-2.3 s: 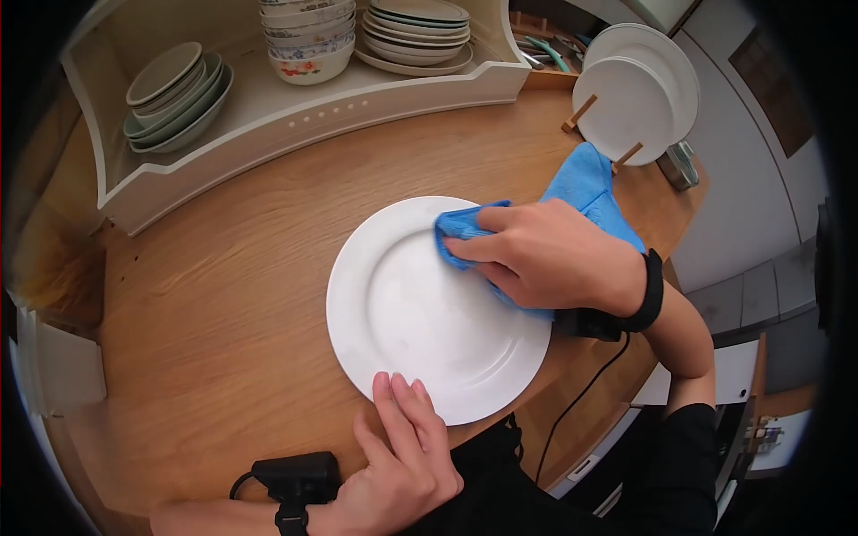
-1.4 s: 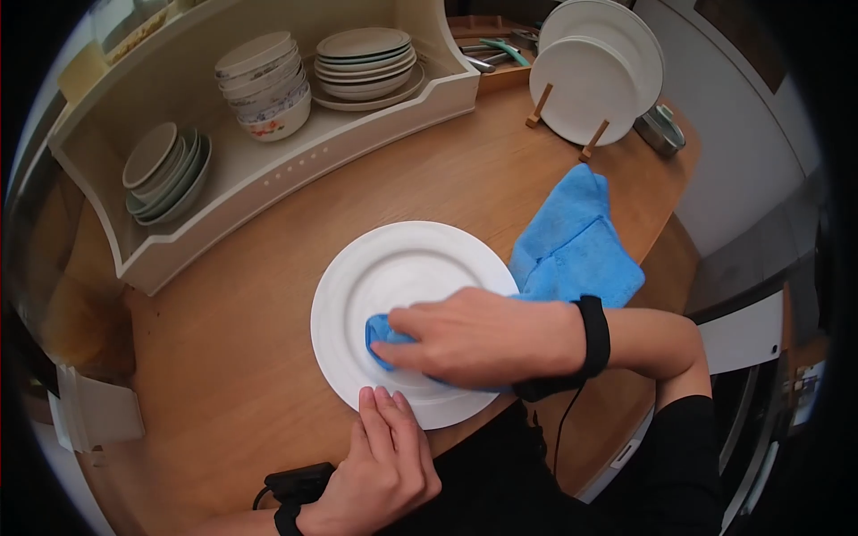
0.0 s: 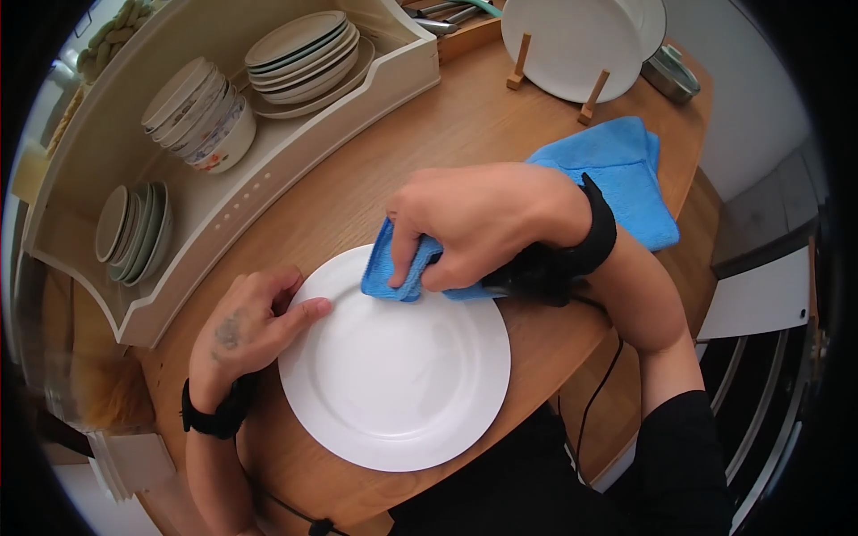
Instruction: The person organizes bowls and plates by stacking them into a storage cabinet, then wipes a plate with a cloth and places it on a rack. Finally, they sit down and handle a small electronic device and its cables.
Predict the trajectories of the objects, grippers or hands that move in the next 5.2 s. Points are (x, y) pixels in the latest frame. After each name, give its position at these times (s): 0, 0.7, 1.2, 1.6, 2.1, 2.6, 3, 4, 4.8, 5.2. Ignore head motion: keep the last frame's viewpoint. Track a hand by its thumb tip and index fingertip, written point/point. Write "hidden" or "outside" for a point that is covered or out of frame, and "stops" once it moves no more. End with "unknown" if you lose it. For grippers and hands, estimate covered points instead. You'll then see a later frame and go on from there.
blue cleaning cloth: (590, 174) (564, 213) (564, 225) (559, 313) (495, 367) (563, 331) (516, 295) (486, 239) (504, 195) (516, 191)
large white plate: (394, 356) (391, 387) (379, 361) (373, 364) (369, 359) (371, 342) (370, 333) (379, 369) stops
left hand: (330, 306)/(294, 310) (300, 378)/(265, 397) (296, 334)/(259, 353) (299, 334)/(257, 359) (298, 334)/(259, 361) (296, 342)/(274, 343) (293, 339)/(272, 318) (345, 416)/(278, 345) (344, 409)/(282, 341) (345, 409)/(281, 342)
right hand: (432, 280)/(399, 276) (411, 300)/(375, 313) (431, 316)/(393, 303) (472, 429)/(456, 419) (383, 474)/(331, 460) (481, 444)/(420, 444) (482, 285)/(435, 295) (376, 369)/(324, 377) (385, 274)/(326, 272) (374, 263)/(347, 254)

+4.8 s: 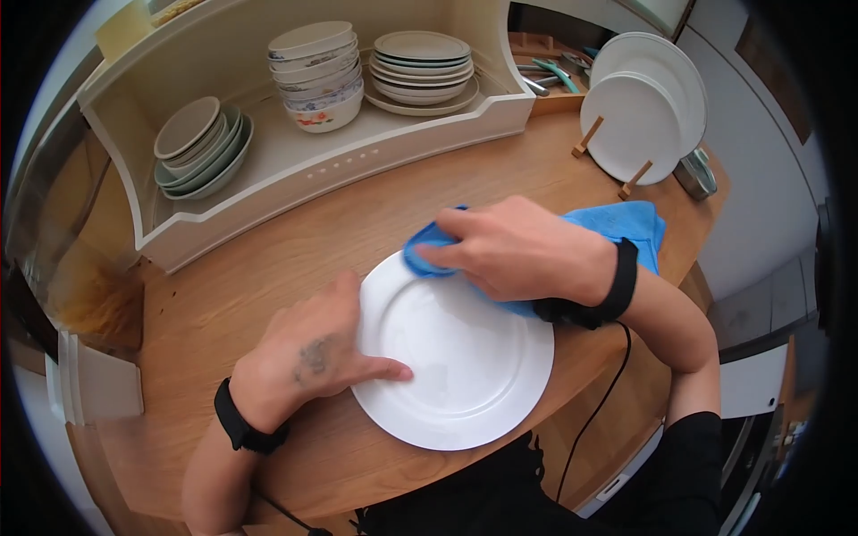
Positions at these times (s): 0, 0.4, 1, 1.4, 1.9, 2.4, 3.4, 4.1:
blue cleaning cloth: (586, 225) (597, 223) (591, 225) (626, 249) (637, 275) (534, 268) (618, 261) (581, 307)
left hand: (404, 376)/(348, 300) (404, 376)/(347, 302) (406, 376)/(349, 303) (410, 375)/(358, 294) (411, 373)/(355, 298) (408, 374)/(353, 301) (435, 448)/(416, 397) (446, 467)/(444, 433)
right hand: (476, 263)/(427, 247) (472, 250)/(450, 237) (483, 263)/(453, 252) (559, 315)/(513, 298) (577, 355)/(533, 355) (471, 244)/(430, 250) (542, 334)/(504, 312) (472, 397)/(428, 391)

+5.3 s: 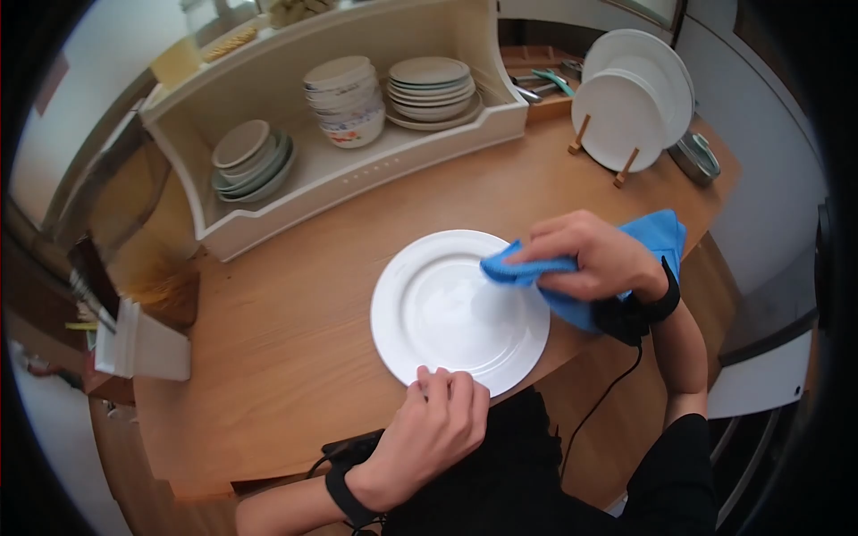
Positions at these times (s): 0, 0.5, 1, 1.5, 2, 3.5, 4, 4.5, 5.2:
blue cleaning cloth: (590, 275) (586, 231) stops
left hand: (457, 397)/(448, 380) (464, 418)/(447, 417) (518, 474)/(508, 475) (504, 481)/(493, 481) (497, 470)/(479, 474) (362, 532)/(355, 534) outside outside outside
right hand: (545, 287)/(507, 271) (522, 165)/(521, 131) unknown

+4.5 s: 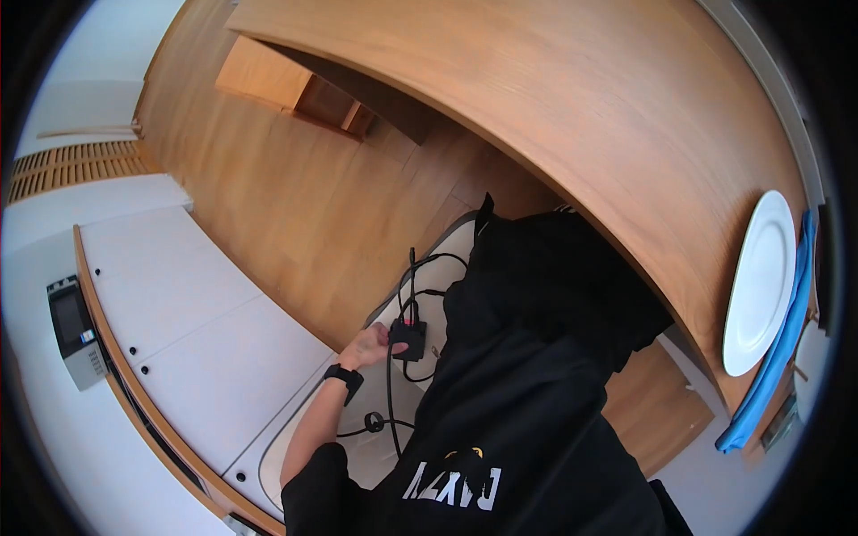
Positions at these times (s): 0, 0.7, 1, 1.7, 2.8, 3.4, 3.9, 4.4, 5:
left hand: (407, 347)/(384, 338) (451, 391)/(430, 382) (446, 384)/(425, 374) (430, 361)/(408, 345) (527, 278)/(526, 252) (526, 279)/(527, 256) (525, 271)/(527, 252) (519, 262)/(522, 246) (500, 247)/(502, 233)
right hand: (573, 392)/(569, 391) (567, 395)/(567, 393) (563, 398)/(563, 395) (540, 404)/(545, 400) (458, 387)/(479, 416) (469, 407)/(489, 422) (453, 378)/(441, 399) (454, 387)/(441, 396) (434, 410)/(433, 397)

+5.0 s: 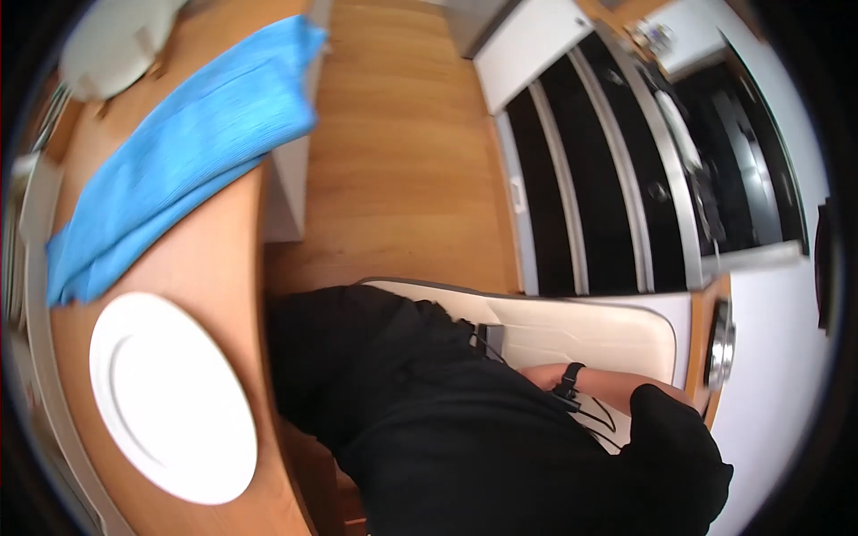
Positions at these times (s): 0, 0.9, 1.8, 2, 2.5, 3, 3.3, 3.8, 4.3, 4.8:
black electronic box with cables: hidden (464, 448) (478, 445) hidden hidden hidden hidden hidden hidden (465, 473)
left hand: (356, 434)/(344, 433) (445, 457)/(440, 476) (464, 449)/(467, 452) (446, 451)/(448, 454) (345, 425)/(347, 432) (371, 437)/(374, 443) (397, 452)/(403, 456) (428, 470)/(436, 470) (498, 480)/(503, 474) (467, 486)/(471, 475)
right hand: (511, 399)/(502, 398) (433, 308)/(419, 299) (457, 308)/(446, 303) (481, 326)/(471, 321) (483, 329)/(481, 340) (528, 321)/(531, 326) (526, 347)/(526, 340) (517, 344)/(522, 335) (451, 263)/(452, 256) (347, 410)/(340, 403)

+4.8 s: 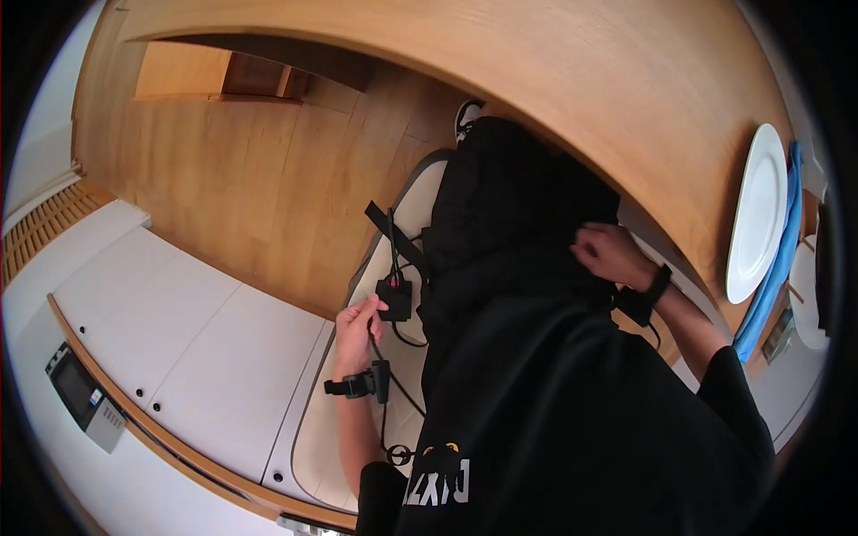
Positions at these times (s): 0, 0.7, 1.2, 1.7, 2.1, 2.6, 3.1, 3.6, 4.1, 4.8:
black electronic box with cables: (394, 299) (392, 295) (391, 325) (407, 349) (407, 352) (396, 333) (400, 332) (397, 329) (388, 324) (407, 309)
left hand: (371, 293)/(383, 303) (412, 299)/(374, 282) (410, 331)/(388, 305) (404, 348)/(414, 315) (396, 349)/(413, 316) (411, 344)/(388, 314) (408, 344)/(384, 314) (409, 342)/(386, 309) (352, 306)/(366, 294) (421, 317)/(394, 290)
right hand: (573, 248)/(582, 247) (410, 275)/(405, 270) (410, 298)/(410, 293) (405, 317)/(416, 314) (402, 319)/(419, 316) (419, 310)/(422, 307) (421, 316)/(430, 314) (426, 309)/(433, 315) (421, 297)/(429, 304) (427, 295)/(433, 300)

